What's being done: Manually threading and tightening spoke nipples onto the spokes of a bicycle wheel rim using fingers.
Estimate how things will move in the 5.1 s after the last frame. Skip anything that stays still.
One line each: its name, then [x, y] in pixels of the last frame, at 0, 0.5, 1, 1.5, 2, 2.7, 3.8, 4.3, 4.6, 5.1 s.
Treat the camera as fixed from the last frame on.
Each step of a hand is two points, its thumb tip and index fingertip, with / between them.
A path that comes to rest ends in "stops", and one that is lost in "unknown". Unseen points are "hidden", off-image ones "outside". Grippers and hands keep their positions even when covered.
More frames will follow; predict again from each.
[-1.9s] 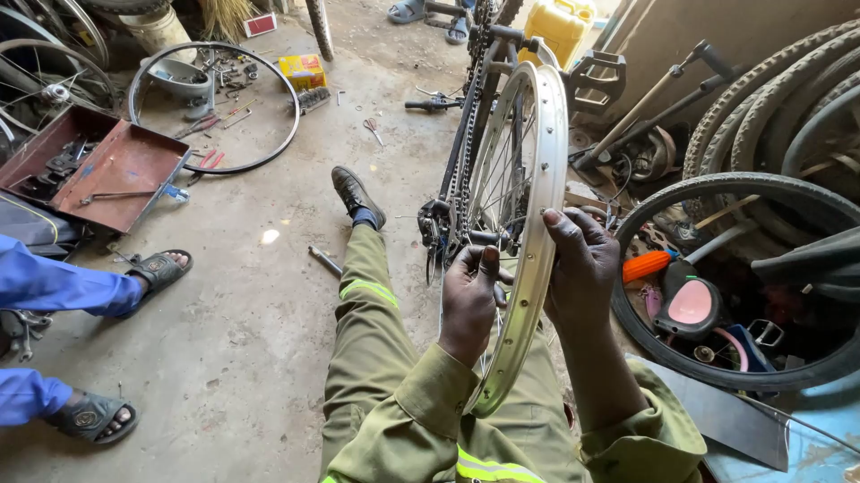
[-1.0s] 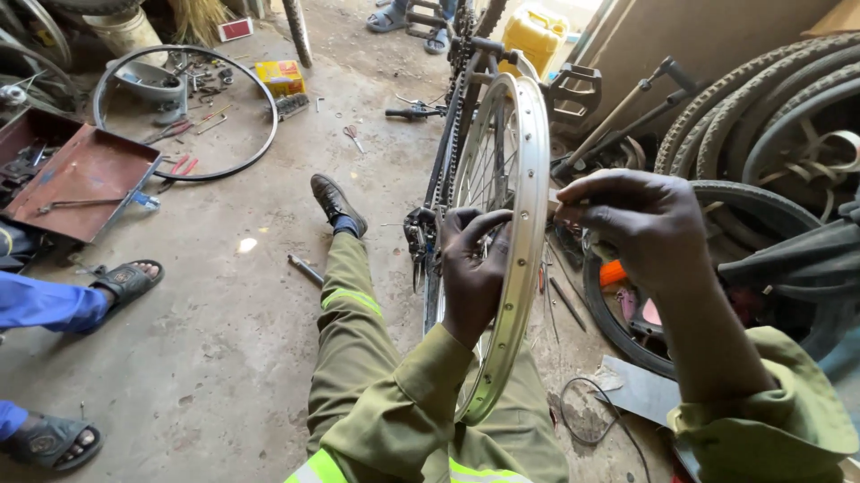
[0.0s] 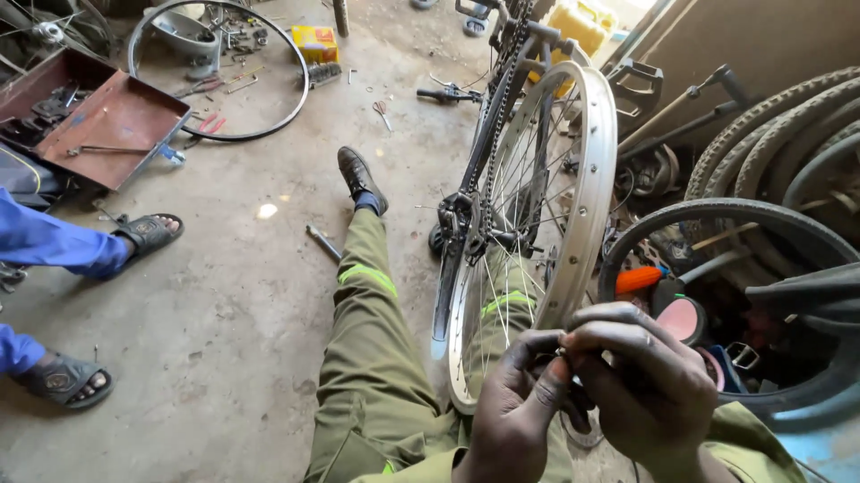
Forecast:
silver spoked bicycle wheel: [532, 231] [532, 231] [532, 231] [539, 214] stops
small metal spoke nipple: [560, 352] [628, 238] [609, 211] [598, 207] [584, 207] [583, 207] [584, 200] [583, 201] [584, 201] hidden
round metal spoke wrench: hidden hidden hidden hidden [648, 216] [647, 215] [644, 212] [630, 212] [631, 215] [623, 211]
left hand: [563, 369]/[576, 346] [472, 295]/[488, 289] [517, 281]/[513, 237] [532, 236]/[530, 210] [554, 224]/[557, 209] [562, 219]/[564, 207] [564, 218]/[569, 203] [563, 218]/[567, 206] [563, 216]/[567, 204] [558, 214]/[562, 199]
right hand: [575, 363]/[573, 343] [657, 256]/[648, 232] [628, 229]/[624, 210] [613, 222]/[610, 196] [596, 216]/[591, 201] [598, 225]/[591, 206] [596, 206]/[597, 196] [595, 210]/[590, 198] [590, 212]/[590, 202] [583, 198]/[594, 199]

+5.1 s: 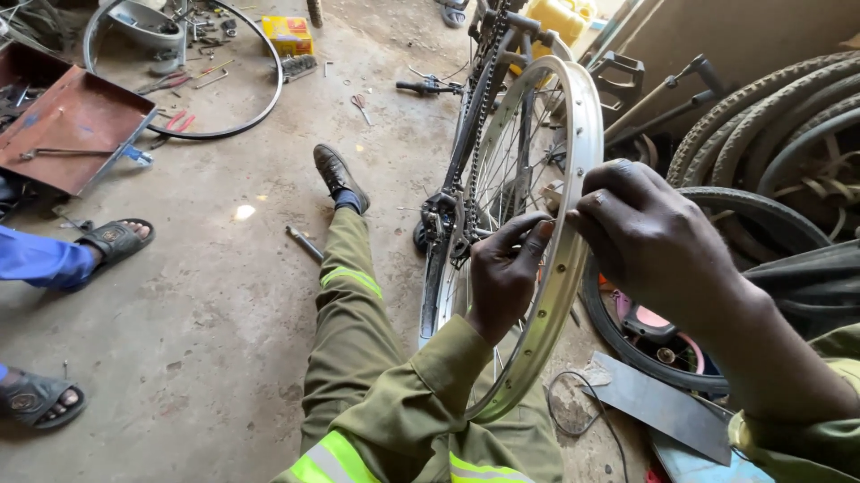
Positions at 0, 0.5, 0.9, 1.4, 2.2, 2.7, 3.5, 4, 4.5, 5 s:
silver spoked bicycle wheel: [529, 231] [529, 232] [530, 231] [532, 231] [536, 230] [544, 228] stops
left hand: [548, 230]/[552, 214] [550, 231]/[555, 220] [548, 231]/[553, 217] [547, 232]/[554, 220] [550, 229]/[553, 218] [553, 226]/[557, 213] [549, 223]/[553, 210] [551, 224]/[554, 213] [557, 219]/[558, 196] [557, 217]/[558, 195]
right hand: [574, 215]/[585, 216] [585, 223]/[587, 218] [575, 224]/[583, 215] [576, 223]/[588, 220] [577, 218]/[589, 219] [584, 208]/[594, 210] [591, 203]/[592, 206] [585, 215]/[587, 206] [571, 204]/[585, 193] [581, 201]/[590, 199]

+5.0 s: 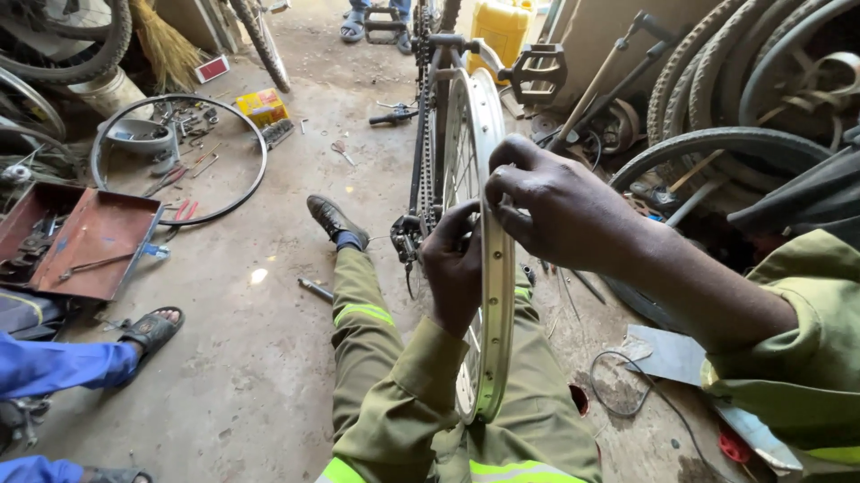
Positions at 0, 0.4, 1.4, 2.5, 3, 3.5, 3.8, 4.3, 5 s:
left hand: [489, 224]/[485, 204] [490, 227]/[486, 211] [486, 223]/[484, 212] [490, 225]/[487, 213] [492, 226]/[492, 217] stops
right hand: [499, 206]/[505, 202] [496, 206]/[513, 208] [492, 203]/[507, 204] [498, 205]/[507, 204] [495, 210]/[507, 210] [507, 218]/[504, 216] [507, 221]/[503, 216] [496, 208]/[507, 209] [496, 215]/[501, 214]

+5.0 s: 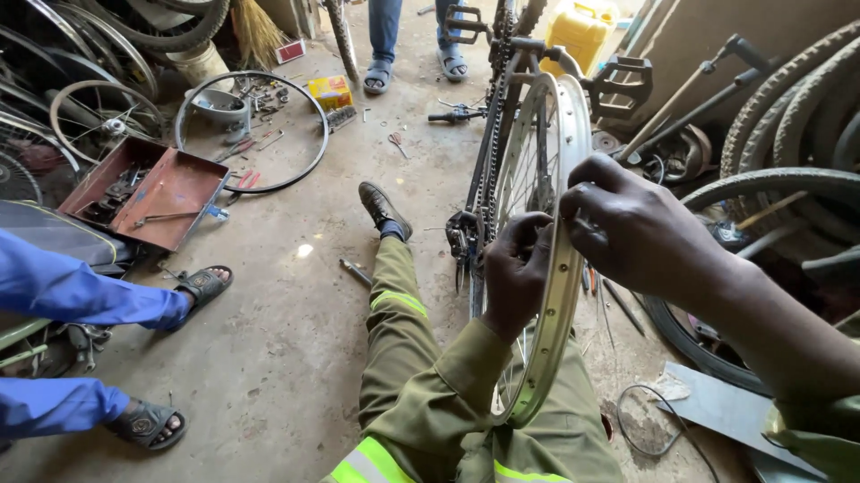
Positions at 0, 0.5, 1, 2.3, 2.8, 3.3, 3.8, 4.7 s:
silver spoked bicycle wheel: [540, 244] [540, 245] [546, 243] [555, 246] [583, 255] [550, 245] [560, 238] [557, 231]
round metal spoke wrench: hidden hidden hidden hidden [603, 334] [584, 329] [581, 330] [575, 327]
left hand: [557, 233]/[557, 224] [556, 231]/[554, 225] [557, 229]/[558, 222] [513, 237]/[537, 231] [580, 299]/[586, 263] [549, 242]/[552, 212] [558, 232]/[573, 217] [558, 225]/[572, 199]
right hand: [568, 218]/[574, 217] [564, 219]/[575, 212] [571, 218]/[576, 217] [633, 236]/[636, 234] [613, 336]/[619, 322] [589, 327]/[584, 322] [585, 329]/[580, 327] [577, 327]/[572, 322]

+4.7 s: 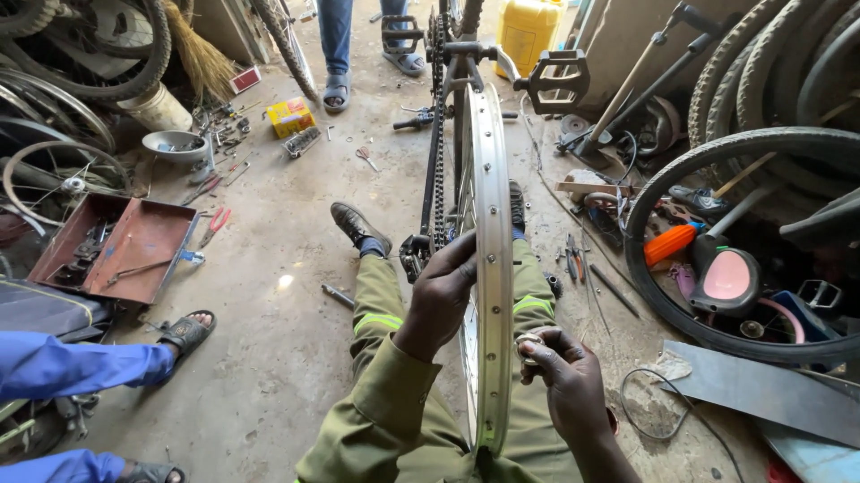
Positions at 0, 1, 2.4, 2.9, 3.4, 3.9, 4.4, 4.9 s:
silver spoked bicycle wheel: [485, 260] [479, 289] [476, 280] [480, 288] [473, 299] [473, 294] stops
round metal spoke wrench: [529, 349] [541, 363] hidden hidden hidden hidden hidden hidden
left hand: [482, 256]/[498, 224] [472, 399]/[486, 385] [472, 232]/[479, 218] [477, 236]/[484, 225] [471, 240]/[477, 225] [476, 239]/[479, 225] stops
right hand: [531, 348]/[526, 344] [551, 368]/[552, 354] [490, 189]/[502, 185] [504, 188]/[502, 177] [480, 220]/[489, 195] [500, 207]/[507, 197] [494, 222]/[499, 208] [493, 218]/[492, 198]

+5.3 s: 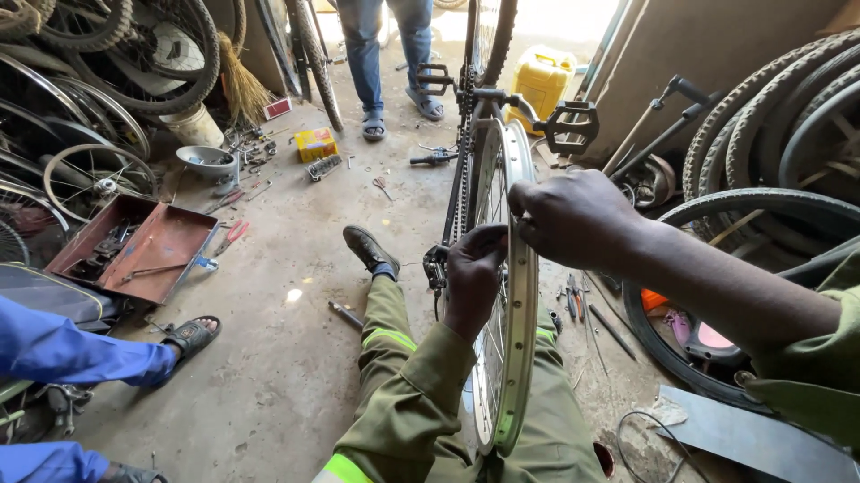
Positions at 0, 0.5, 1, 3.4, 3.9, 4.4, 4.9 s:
right hand: [529, 226]/[533, 207] [525, 223]/[528, 207] [540, 216]/[534, 208] [544, 226]/[534, 214] [536, 234]/[537, 224] [536, 240]/[532, 216] [541, 238]/[539, 226]

